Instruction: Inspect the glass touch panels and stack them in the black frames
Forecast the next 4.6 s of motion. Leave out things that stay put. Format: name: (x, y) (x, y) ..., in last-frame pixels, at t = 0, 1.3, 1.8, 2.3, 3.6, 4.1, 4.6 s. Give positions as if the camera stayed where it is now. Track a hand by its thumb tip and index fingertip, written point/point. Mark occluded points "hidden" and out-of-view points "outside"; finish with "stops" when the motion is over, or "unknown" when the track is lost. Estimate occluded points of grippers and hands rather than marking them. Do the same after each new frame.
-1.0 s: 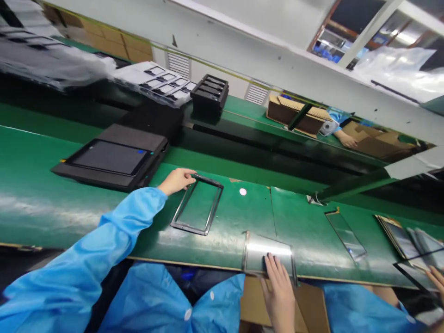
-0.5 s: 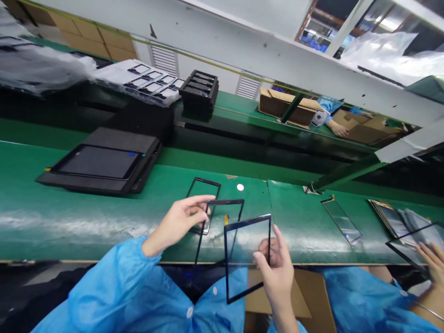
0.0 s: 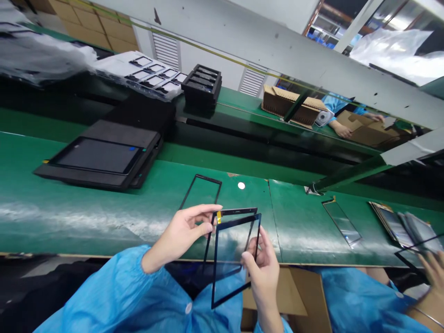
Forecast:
black rectangular bezel frame: (230, 243) (234, 252) (229, 271) (227, 268) (226, 253) (212, 264) (223, 276)
glass touch panel: (236, 259) (235, 256) (229, 272) (227, 268) (226, 254) (215, 268) (223, 276)
left hand: (216, 226)/(222, 209) (219, 225)/(219, 208) (218, 241)/(219, 222) (223, 249)/(234, 224) (212, 231)/(217, 207) (230, 248)/(242, 242) (226, 236)/(230, 222)
right hand: (245, 249)/(259, 226) (244, 248)/(258, 228) (262, 234)/(256, 230) (249, 238)/(241, 233) (263, 247)/(261, 240) (245, 250)/(242, 236) (262, 237)/(246, 251)

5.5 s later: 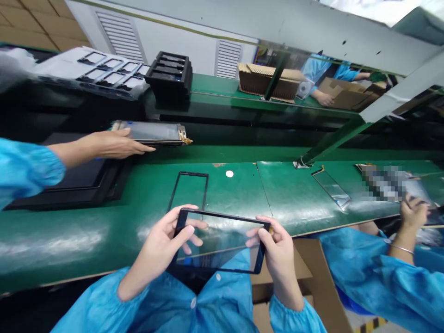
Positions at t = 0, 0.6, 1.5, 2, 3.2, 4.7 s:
black rectangular bezel frame: (221, 241) (202, 264) (115, 175) (81, 140) stops
glass touch panel: (221, 241) (204, 269) (115, 175) (81, 140) stops
black rectangular bezel frame: (188, 197) (188, 197) (188, 197) (183, 202) (210, 236) (222, 243)
glass touch panel: hidden hidden (295, 202) (289, 204) (224, 247) (220, 248)
left hand: (195, 224)/(195, 211) (217, 243)/(230, 226) unknown
right hand: (260, 227)/(256, 220) (229, 241)/(225, 229) (235, 215)/(230, 214) (271, 204)/(275, 196) (235, 237)/(246, 215) (238, 238)/(249, 216)

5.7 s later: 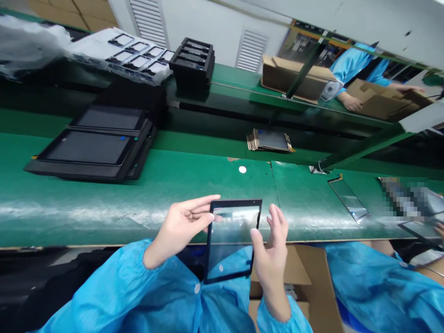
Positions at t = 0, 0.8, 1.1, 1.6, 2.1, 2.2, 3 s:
black rectangular bezel frame: (232, 240) (232, 253) (226, 236) (227, 236) (223, 245) (214, 246) (231, 254)
glass touch panel: (232, 240) (232, 253) (226, 236) (227, 236) (225, 246) (218, 249) (231, 254)
left hand: (216, 214)/(218, 197) (223, 237)/(236, 214) (209, 213)/(208, 202) (204, 212)/(199, 200) (222, 222)/(231, 218) (228, 229)/(241, 222) (224, 230)/(231, 205)
right hand: (255, 226)/(267, 206) (241, 225)/(242, 212) (271, 219)/(258, 225) (277, 222)/(266, 221) (262, 228)/(257, 223) (251, 231)/(245, 219) (257, 221)/(245, 233)

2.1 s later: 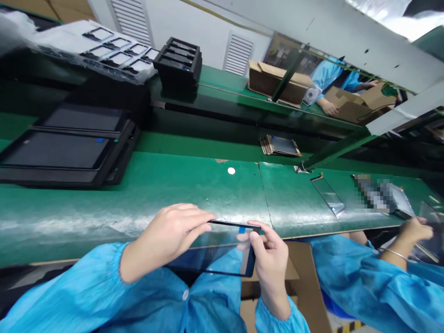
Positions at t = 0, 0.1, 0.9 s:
black rectangular bezel frame: (212, 248) (203, 250) (220, 257)
glass touch panel: (214, 249) (206, 253) (220, 257)
left hand: (210, 225)/(220, 221) (217, 232)/(229, 224) (213, 233)/(220, 208)
right hand: (250, 228)/(245, 224) (239, 232)/(233, 221) (245, 222)/(234, 234)

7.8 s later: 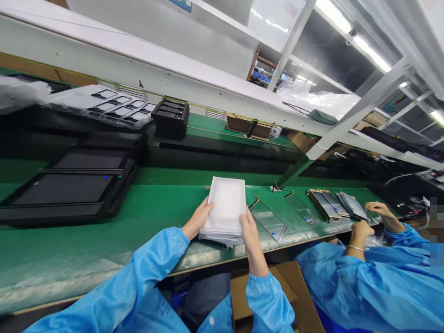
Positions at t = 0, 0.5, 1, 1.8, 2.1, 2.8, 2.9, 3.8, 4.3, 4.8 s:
stack of white foam sleeves: (225, 210) (223, 208) (190, 196) (150, 228) (149, 226) (161, 227) (163, 225) (161, 229) (160, 211) (159, 209)
left hand: (213, 203)/(215, 196) (212, 201)/(216, 193) (175, 202)/(162, 179) (118, 224)/(111, 218) (110, 222)/(110, 215) (126, 215)/(122, 220) (129, 214)/(125, 218) (132, 220)/(136, 225) (120, 208)/(123, 212) (126, 201)/(127, 201)
right hand: (240, 214)/(240, 205) (239, 211)/(240, 203) (198, 215)/(213, 190) (182, 202)/(181, 202) (186, 203)/(182, 208) (196, 203)/(194, 204) (194, 202)/(194, 201) (170, 198)/(171, 186) (188, 189)/(183, 193) (188, 187)/(186, 192)

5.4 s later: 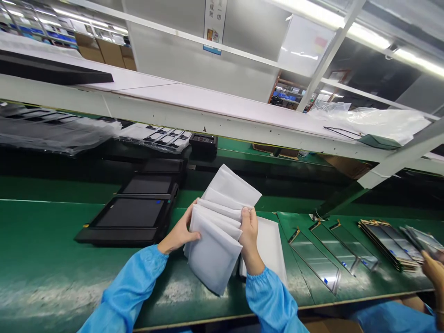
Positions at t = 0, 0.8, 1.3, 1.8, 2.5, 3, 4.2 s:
stack of white foam sleeves: (219, 231) (220, 243) (225, 240) (228, 236) (229, 244) (238, 224) (220, 235)
left hand: (199, 237)/(200, 204) (200, 261)/(199, 233) (203, 265)/(201, 238) (208, 266)/(206, 231) (211, 269)/(206, 237) (216, 260)/(209, 238) (205, 259)/(200, 232)
right hand: (244, 207)/(240, 209) (248, 240)/(239, 228) (250, 230)/(244, 232) (261, 237)/(249, 242) (260, 235)/(253, 240) (270, 231)/(260, 221) (236, 239)/(229, 233)

